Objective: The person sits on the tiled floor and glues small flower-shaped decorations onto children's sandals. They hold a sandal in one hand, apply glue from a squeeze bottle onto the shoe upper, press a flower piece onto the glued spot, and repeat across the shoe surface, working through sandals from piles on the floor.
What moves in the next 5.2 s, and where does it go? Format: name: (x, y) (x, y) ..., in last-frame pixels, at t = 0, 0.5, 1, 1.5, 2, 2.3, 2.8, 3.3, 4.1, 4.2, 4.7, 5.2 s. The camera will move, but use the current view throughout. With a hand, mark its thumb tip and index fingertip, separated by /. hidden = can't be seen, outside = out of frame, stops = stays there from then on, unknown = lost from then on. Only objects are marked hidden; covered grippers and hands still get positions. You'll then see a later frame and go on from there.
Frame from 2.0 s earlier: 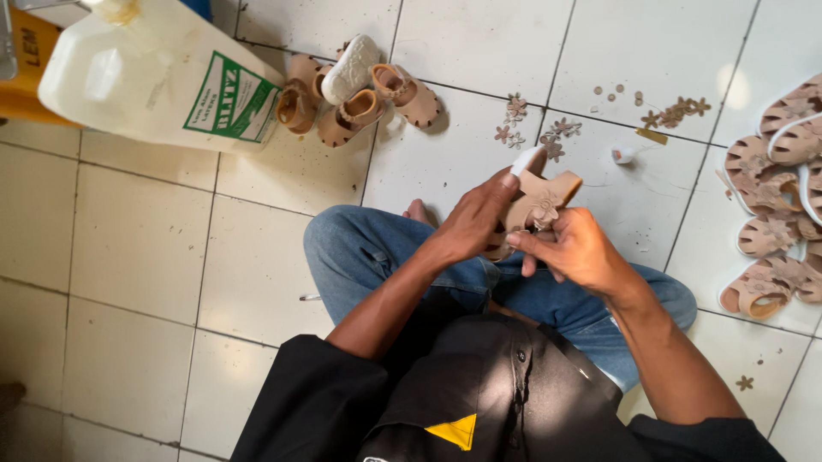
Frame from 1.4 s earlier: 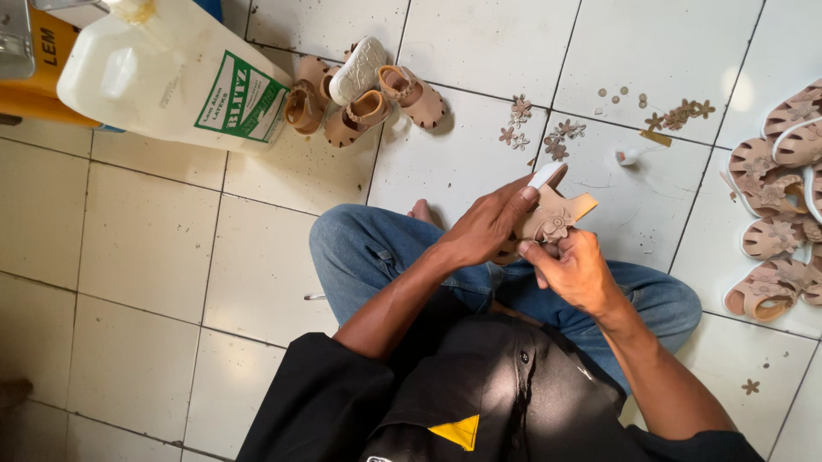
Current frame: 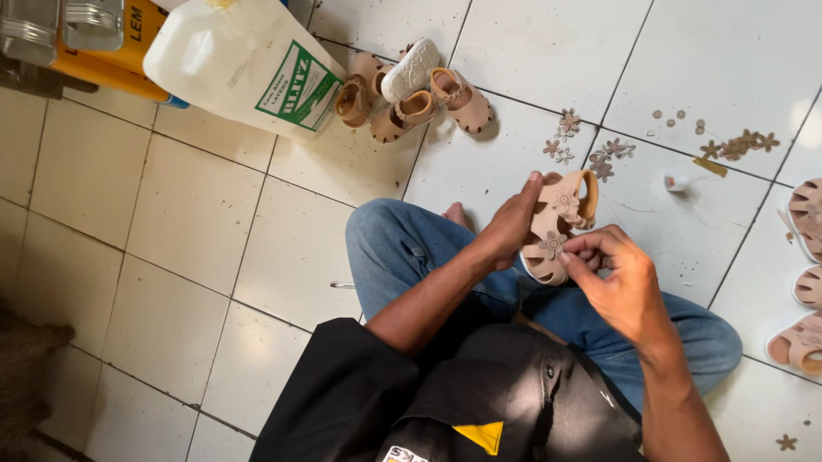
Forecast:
tan child's sandal with several flowers: (555, 226) (552, 219) (551, 221) (569, 222) (567, 198) (561, 178) (569, 190) (570, 194) (566, 198) (565, 198) (563, 196) (538, 173)
small white glue squeeze bottle: (676, 184) (676, 184) (676, 184) (676, 184) (676, 184) (700, 200) (685, 278) (664, 273) (652, 271) (652, 272) (650, 274) (724, 240)
left hand: (535, 175)/(561, 180) (528, 173)/(551, 177) (525, 171)/(548, 175) (533, 213)/(533, 183) (537, 222)/(544, 191) (534, 206)/(537, 175) (539, 225)/(537, 182) (538, 231)/(538, 187) (535, 233)/(535, 193) (535, 233)/(534, 193) (533, 232)/(533, 190) (515, 208)/(512, 173)
right hand: (564, 258)/(566, 247) (562, 249)/(565, 234) (573, 250)/(579, 245) (634, 236)/(602, 217) (670, 170)/(731, 159) (681, 190)/(703, 185) (685, 278)/(709, 265) (655, 274)/(676, 266) (644, 272)/(666, 262) (643, 273)/(663, 263) (644, 275)/(666, 261) (728, 245)/(740, 231)

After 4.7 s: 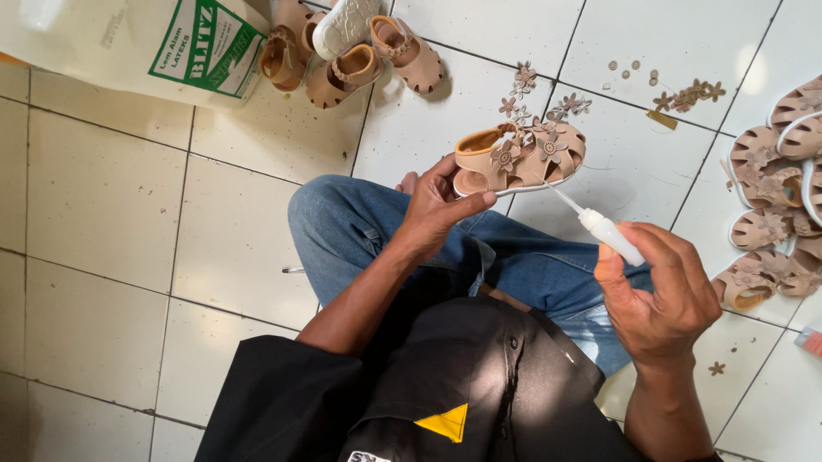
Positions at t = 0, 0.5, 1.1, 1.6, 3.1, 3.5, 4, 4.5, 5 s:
tan child's sandal with several flowers: (520, 158) (493, 134) (464, 112) (464, 112) (459, 127) (460, 129) (471, 126) (488, 123) (491, 127)
small white glue squeeze bottle: (609, 236) (676, 194) (624, 146) stops
small tan flower decoration: hidden hidden hidden hidden (701, 103) (707, 109) (658, 138) (505, 133) (501, 134)
left hand: (491, 200)/(489, 153) (471, 174)/(466, 134) (443, 152)/(438, 119) (445, 154)/(439, 122) (445, 164)/(439, 132) (444, 163)/(440, 133) (451, 163)/(444, 135) (467, 165)/(461, 119) (470, 170)/(463, 124)
right hand: (605, 241)/(626, 225) (681, 200)/(693, 186) (617, 126)/(633, 129) (568, 140)/(576, 131) (690, 101)/(706, 87) (730, 93)/(717, 87) (671, 139)/(670, 131) (512, 143)/(514, 141) (512, 138)/(518, 143)

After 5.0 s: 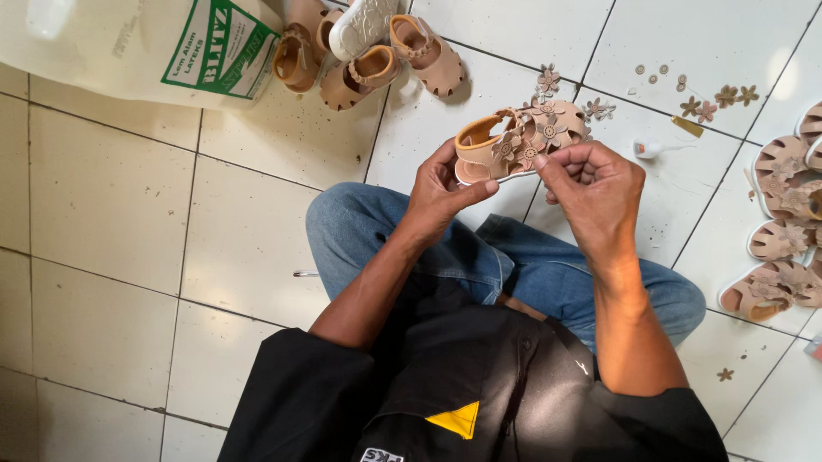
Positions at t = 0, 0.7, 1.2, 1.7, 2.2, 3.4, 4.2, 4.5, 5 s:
tan child's sandal with several flowers: (518, 142) (514, 145) (506, 171) (501, 188) (507, 196) (512, 199) (566, 184) (589, 198) (586, 198)
small tan flower decoration: (529, 153) (532, 158) (517, 179) (502, 200) (501, 216) (506, 215) (564, 183) (578, 197) (574, 197)
left hand: (494, 187)/(487, 138) (498, 191)/(486, 136) (475, 164)/(483, 137) (483, 162)/(494, 141) (491, 175)/(502, 152) (502, 176)/(513, 152) (507, 186)/(508, 151) (522, 212)/(516, 161) (521, 211)/(515, 162)
right hand: (541, 158)/(547, 162) (537, 158)/(545, 171) (581, 188)/(591, 166) (511, 203)/(511, 180) (497, 219)/(494, 221) (509, 218)/(500, 218) (619, 218)/(640, 201) (610, 220)/(635, 207) (605, 228)/(622, 226)

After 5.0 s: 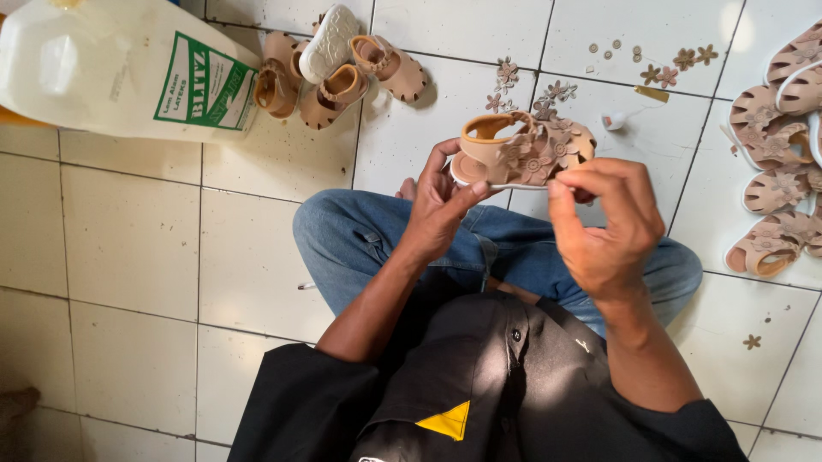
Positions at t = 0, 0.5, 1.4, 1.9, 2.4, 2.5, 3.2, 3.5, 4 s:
tan child's sandal with several flowers: (523, 151) (541, 200) (792, 217) (806, 220) stops
tan child's sandal with ruffled strap: (389, 68) (389, 68) (389, 68) (393, 67) (519, 146) (540, 147) (478, 148) (485, 127) (488, 169)
small white glue squeeze bottle: (614, 122) (614, 122) (614, 122) (614, 122) (614, 122) (614, 122) (614, 122) (620, 121) (624, 167)
left hand: (483, 184)/(474, 142) (507, 202)/(523, 151) (430, 128)/(429, 115) (388, 66)/(387, 43) (503, 135)/(494, 99) (485, 133)/(484, 102) (452, 124)/(513, 138) (460, 109)/(518, 118) (473, 145)/(535, 161)
right hand: (558, 183)/(569, 177) (587, 230)/(584, 187) outside/(815, 206) (692, 177)/(699, 167) (532, 173)/(545, 125) (553, 179)/(572, 130) (607, 119)/(652, 104) (604, 100)/(625, 97) (634, 183)/(621, 162)

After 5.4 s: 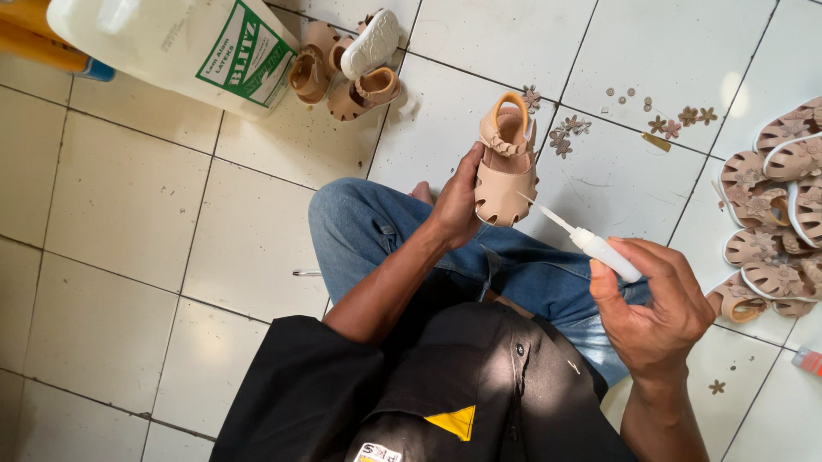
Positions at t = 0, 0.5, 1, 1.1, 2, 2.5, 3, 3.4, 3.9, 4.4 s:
small white glue squeeze bottle: (604, 254) (600, 252) (597, 253) (595, 254) (597, 254) (591, 257) (596, 254) (596, 253) (637, 179) (618, 159)
left hand: (476, 148)/(519, 155) (478, 145)/(518, 152) (479, 148)/(521, 156) (480, 148)/(520, 156) (479, 151)/(520, 159) (479, 152)/(520, 162) (479, 152)/(523, 162) (480, 153)/(522, 163) (473, 143)/(514, 154) (465, 137)/(503, 147)
right hand: (596, 259)/(619, 247) (589, 256)/(612, 244) (585, 255)/(608, 243) (584, 257)/(606, 240) (586, 256)/(606, 244) (583, 258)/(605, 246) (588, 255)/(609, 242) (589, 255)/(609, 243) (627, 166)/(640, 163) (612, 159)/(633, 159)

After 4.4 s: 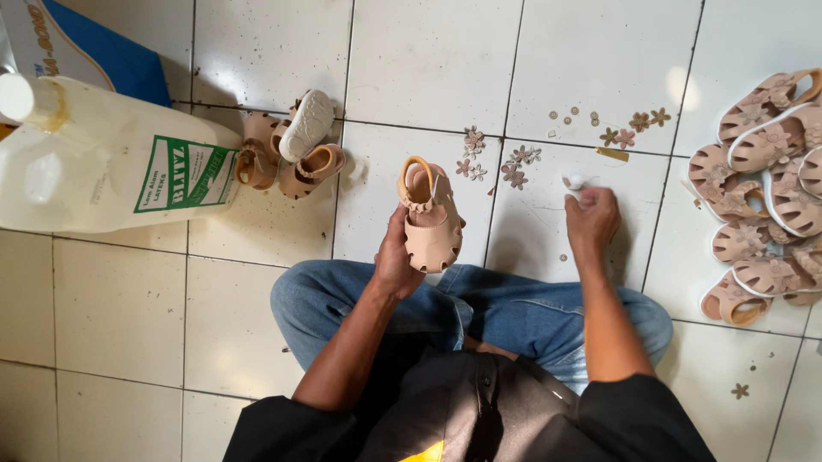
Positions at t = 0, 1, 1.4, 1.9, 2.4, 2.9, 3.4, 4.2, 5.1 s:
tan child's sandal with ruffled strap: (429, 216) (433, 219) (451, 221) (451, 222) (451, 223) (455, 233) (469, 250) (484, 273) (485, 269)
small tan flower decoration: (478, 172) (496, 205) (457, 269) (450, 263) (450, 264) (461, 263) (465, 287) (474, 309) (481, 303)
left hand: (403, 204)/(444, 204) (406, 208)/(449, 209) (421, 213)/(463, 212) (415, 217)/(451, 209) (414, 218)/(451, 213) (425, 224)/(467, 226) (442, 230)/(476, 231) (464, 247)/(497, 259) (462, 242)/(480, 249)
right hand: (564, 185)/(584, 183) (505, 206)/(501, 197) (471, 272)/(475, 266) (460, 268)/(467, 266) (458, 265)/(466, 267) (484, 264)/(486, 264) (478, 290)/(475, 260) (483, 313)/(481, 316) (479, 303)/(483, 309)

